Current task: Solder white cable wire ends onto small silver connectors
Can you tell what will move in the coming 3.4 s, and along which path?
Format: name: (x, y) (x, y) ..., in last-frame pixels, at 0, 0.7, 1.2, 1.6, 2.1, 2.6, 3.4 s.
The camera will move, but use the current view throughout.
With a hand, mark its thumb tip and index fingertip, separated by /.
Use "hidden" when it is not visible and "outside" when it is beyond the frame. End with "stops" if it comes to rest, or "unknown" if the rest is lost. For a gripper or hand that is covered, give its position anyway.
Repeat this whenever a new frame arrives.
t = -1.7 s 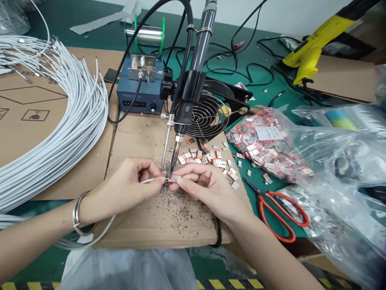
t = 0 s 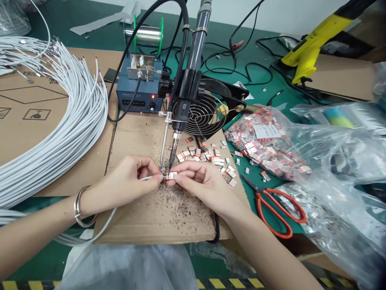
white cable: (145, 178) (146, 178) (145, 178) (146, 180) (145, 181) (146, 181) (165, 209)
small silver connector: (172, 176) (173, 176) (171, 176) (171, 177) (173, 178) (173, 178) (182, 204)
left hand: (162, 178)/(156, 183) (163, 179)/(156, 184) (161, 177)/(155, 181) (161, 178)/(155, 183) (163, 178)/(156, 185) (163, 178)/(157, 185) (172, 216)/(163, 217)
right hand: (171, 175)/(169, 173) (173, 177)/(170, 175) (172, 177)/(170, 174) (171, 177)/(170, 175) (174, 179)/(171, 176) (173, 180)/(171, 176) (184, 205)/(178, 201)

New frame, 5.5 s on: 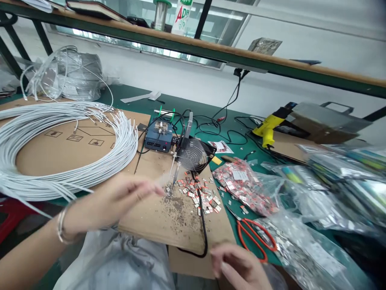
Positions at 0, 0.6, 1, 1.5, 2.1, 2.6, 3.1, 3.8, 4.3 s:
white cable: (162, 180) (166, 252) (167, 241) (168, 241) (166, 246) (166, 241) (165, 237) (150, 206) (159, 202)
left hand: (153, 189)/(157, 196) (177, 255)/(169, 264) (170, 241)/(165, 254) (170, 244)/(163, 256) (167, 239)/(156, 259) (167, 236)/(165, 250) (169, 239)/(160, 250) (157, 205)/(150, 215) (161, 203)/(158, 203)
right hand: (210, 254)/(201, 247) (179, 246)/(181, 248) (174, 240)/(173, 238) (173, 239)/(176, 247) (172, 247)/(172, 248) (190, 235)/(186, 236) (167, 237)/(169, 238) (210, 206)/(210, 204) (204, 205)/(205, 208)

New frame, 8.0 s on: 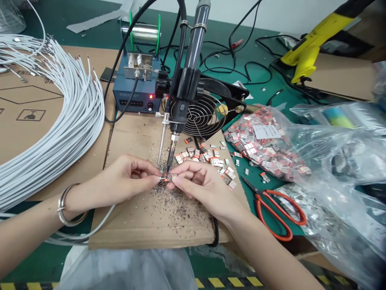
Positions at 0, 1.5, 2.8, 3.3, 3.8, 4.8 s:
white cable: (157, 179) (157, 180) (158, 181) (158, 181) (158, 181) (168, 232)
small silver connector: (171, 177) (172, 178) (171, 180) (171, 181) (171, 181) (186, 234)
left hand: (164, 179)/(162, 185) (166, 180)/(163, 188) (164, 180)/(163, 187) (164, 182)/(163, 189) (165, 181)/(163, 187) (173, 244)/(165, 245)
right hand: (171, 178)/(170, 176) (170, 178)/(169, 177) (171, 181)/(170, 177) (172, 181)/(172, 178) (171, 182)/(171, 179) (190, 239)/(185, 229)

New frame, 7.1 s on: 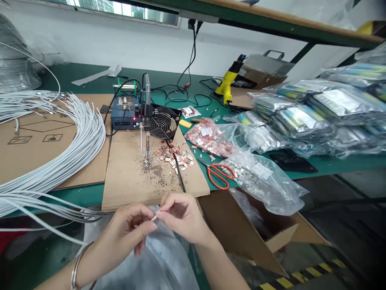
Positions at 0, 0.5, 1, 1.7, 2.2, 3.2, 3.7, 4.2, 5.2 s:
white cable: (154, 218) (148, 213) (150, 211) (149, 216) (131, 213) (142, 166) (145, 164) stops
small silver connector: hidden hidden hidden hidden hidden (160, 161) (152, 160) stops
left hand: (157, 221)/(154, 227) (149, 214)/(147, 221) (155, 212)/(150, 220) (151, 217)/(151, 228) (134, 210)/(135, 222) (145, 164)/(145, 168) (146, 162)/(147, 166) stops
right hand: (156, 213)/(161, 216) (150, 214)/(151, 213) (153, 207)/(156, 214) (151, 218)/(154, 221) (168, 191)/(165, 179) (160, 161)/(158, 163) (150, 159)/(151, 161) (150, 158)/(152, 159) (152, 156)/(151, 159)

